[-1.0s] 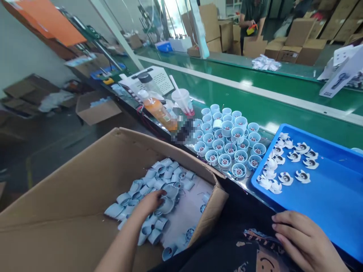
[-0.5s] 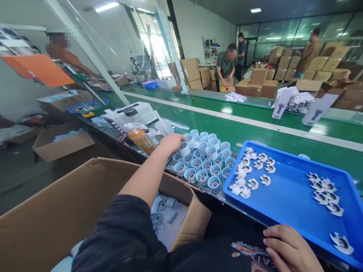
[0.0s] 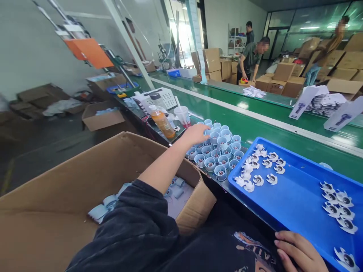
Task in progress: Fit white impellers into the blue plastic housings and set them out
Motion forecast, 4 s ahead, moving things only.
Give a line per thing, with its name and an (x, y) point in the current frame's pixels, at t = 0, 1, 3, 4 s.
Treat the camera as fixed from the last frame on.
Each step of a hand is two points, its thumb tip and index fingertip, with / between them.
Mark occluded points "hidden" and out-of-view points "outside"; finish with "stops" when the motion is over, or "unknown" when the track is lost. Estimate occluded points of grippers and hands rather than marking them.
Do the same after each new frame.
light blue plastic housing: hidden hidden (242, 167) (279, 203)
right hand: (281, 253)/(275, 245) outside unknown

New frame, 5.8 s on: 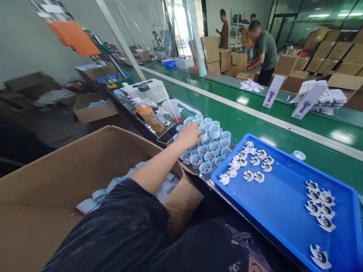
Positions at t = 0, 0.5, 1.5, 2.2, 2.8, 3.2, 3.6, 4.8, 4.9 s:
light blue plastic housing: (201, 134) (280, 200) outside (220, 149) (221, 150) (247, 174) (257, 188) (292, 150) (299, 156)
white impeller: hidden hidden hidden (223, 179) (227, 179) (265, 180) (274, 187) hidden hidden
left hand: (201, 139)/(201, 136) (269, 212)/(287, 192) outside (224, 144)/(221, 140) (233, 155)/(225, 144) (253, 193)/(255, 167) (262, 203)/(268, 182) (287, 153)/(288, 145) (266, 151)/(270, 148)

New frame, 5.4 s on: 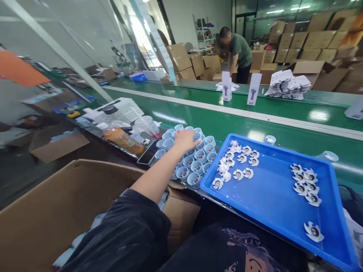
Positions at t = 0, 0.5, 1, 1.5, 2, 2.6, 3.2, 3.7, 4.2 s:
light blue plastic housing: (196, 138) (285, 204) (314, 244) (294, 225) (224, 161) (225, 159) (231, 162) (251, 193) (255, 191)
left hand: (200, 142)/(197, 133) (273, 212)/(297, 197) (320, 262)/(321, 242) (297, 250)/(308, 214) (236, 165)/(229, 152) (226, 162)/(224, 149) (237, 173)/(228, 149) (262, 204)/(265, 184) (260, 210)/(263, 183)

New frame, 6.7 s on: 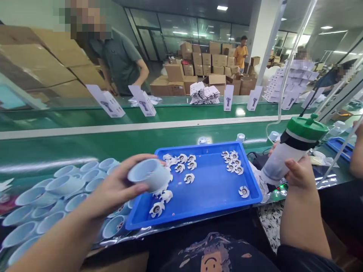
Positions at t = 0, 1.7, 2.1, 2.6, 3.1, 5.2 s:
light blue plastic housing: hidden (121, 197) (127, 195) (163, 200) (189, 209) (172, 146)
translucent dispenser bottle with green cap: (290, 150) (263, 173) (263, 173) (263, 173) hidden hidden
white impeller: hidden hidden hidden (199, 188) (190, 209) hidden
right hand: (282, 157)/(280, 142) (207, 184)/(205, 175) (172, 195)/(173, 190) (191, 190)/(196, 187) (191, 201)/(190, 203) unknown

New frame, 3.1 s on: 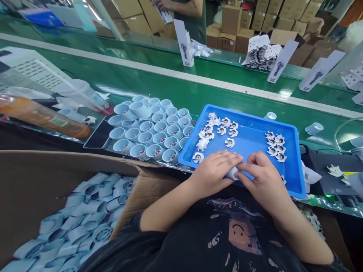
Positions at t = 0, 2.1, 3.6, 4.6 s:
light blue plastic housing: (233, 172) (241, 105) stops
light blue plastic housing: hidden (220, 115) (185, 120) (224, 150)
left hand: (236, 175)/(247, 161) (218, 128)/(221, 98) (178, 108)/(181, 110) (231, 162)/(232, 138)

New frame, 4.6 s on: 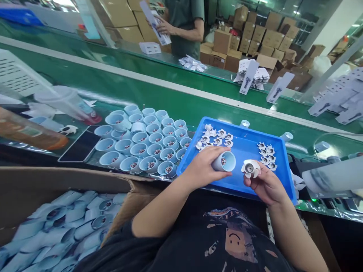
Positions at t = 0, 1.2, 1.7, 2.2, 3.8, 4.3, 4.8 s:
light blue plastic housing: (225, 162) (231, 180) (233, 186) (237, 176) (229, 118) stops
light blue plastic housing: hidden hidden hidden hidden hidden (107, 103) (183, 91)
translucent dispenser bottle with green cap: (336, 177) (336, 177) (336, 177) hidden hidden hidden outside
white impeller: (250, 168) (243, 180) (245, 177) (246, 174) hidden hidden hidden
left hand: (231, 173)/(231, 150) (243, 188)/(248, 170) (244, 186)/(248, 173) (249, 187)/(251, 165) (171, 111)/(175, 104) (119, 107)/(119, 104) (202, 106)/(212, 90)
right hand: (256, 169)/(247, 166) (248, 182)/(244, 176) (241, 179)/(239, 182) (257, 184)/(249, 179) unknown

